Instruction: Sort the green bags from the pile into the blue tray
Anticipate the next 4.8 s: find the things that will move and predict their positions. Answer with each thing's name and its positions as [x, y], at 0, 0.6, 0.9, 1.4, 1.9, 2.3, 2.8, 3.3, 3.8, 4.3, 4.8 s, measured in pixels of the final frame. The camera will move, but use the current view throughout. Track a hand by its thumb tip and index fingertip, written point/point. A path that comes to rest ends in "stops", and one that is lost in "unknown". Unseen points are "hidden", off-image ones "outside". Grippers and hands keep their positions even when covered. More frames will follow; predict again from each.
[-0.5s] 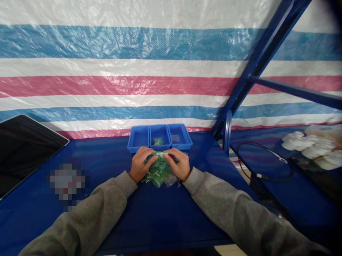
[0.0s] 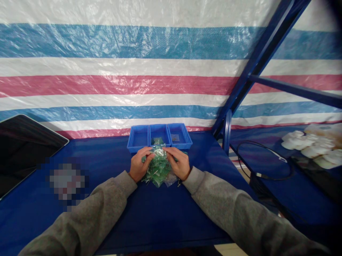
small clear bag of green parts: [158, 151] [161, 154] [162, 153] [160, 154] [160, 154] [159, 155] [161, 153] [159, 151] [161, 152] [166, 138] [158, 139]
right hand: [170, 155]/[162, 150] [168, 155]/[166, 151] [171, 154]/[165, 151] [168, 154]/[164, 151] [168, 156]/[164, 153] [168, 155]/[163, 152] [169, 154]/[166, 157] [169, 154]/[165, 148] [168, 154]/[167, 155] [171, 143]/[171, 143] [164, 153]/[162, 152]

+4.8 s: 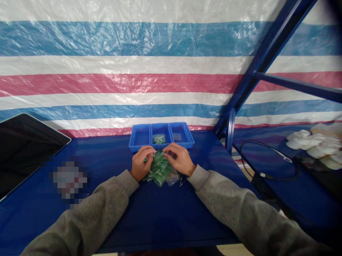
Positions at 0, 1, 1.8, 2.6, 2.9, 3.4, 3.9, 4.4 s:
right hand: [166, 153]/[164, 152] [156, 160]/[156, 162] [168, 154]/[166, 156] [168, 154]/[166, 158] [168, 154]/[165, 153] stops

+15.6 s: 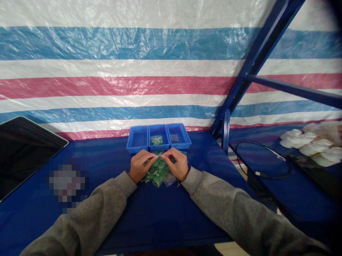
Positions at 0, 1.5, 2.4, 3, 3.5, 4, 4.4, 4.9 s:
thin white stick: [159, 156] [160, 154] [159, 156] [158, 156] [141, 141] hidden hidden hidden
left hand: [156, 159]/[156, 158] [154, 157]/[156, 156] [155, 158]/[155, 160] [153, 158]/[155, 157] [139, 145]/[139, 142] [140, 145]/[140, 140] [147, 151]/[150, 149] [149, 152]/[152, 152]
right hand: [163, 157]/[163, 158] [166, 155]/[162, 157] [164, 158]/[162, 159] [164, 158]/[164, 164] [165, 157]/[164, 164] [164, 158]/[164, 164] [160, 164]/[159, 166] [158, 173]/[158, 173]

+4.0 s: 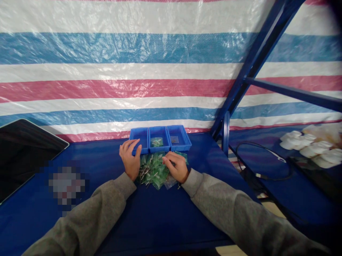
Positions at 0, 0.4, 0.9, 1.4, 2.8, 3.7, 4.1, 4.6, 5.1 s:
left hand: [141, 147]/[141, 142] [148, 154]/[151, 151] [149, 155]/[153, 154] [149, 155]/[153, 154] [157, 161]/[156, 160] [156, 161]/[156, 163] [156, 161]/[157, 161] [155, 159]/[156, 160] [154, 159]/[155, 159]
right hand: [165, 160]/[164, 167] [160, 166]/[160, 169] [158, 176]/[158, 175] [159, 170]/[159, 172] [163, 159]/[163, 163] [165, 159]/[164, 159] [165, 159]/[165, 160] [165, 159]/[165, 161] [163, 163]/[163, 164]

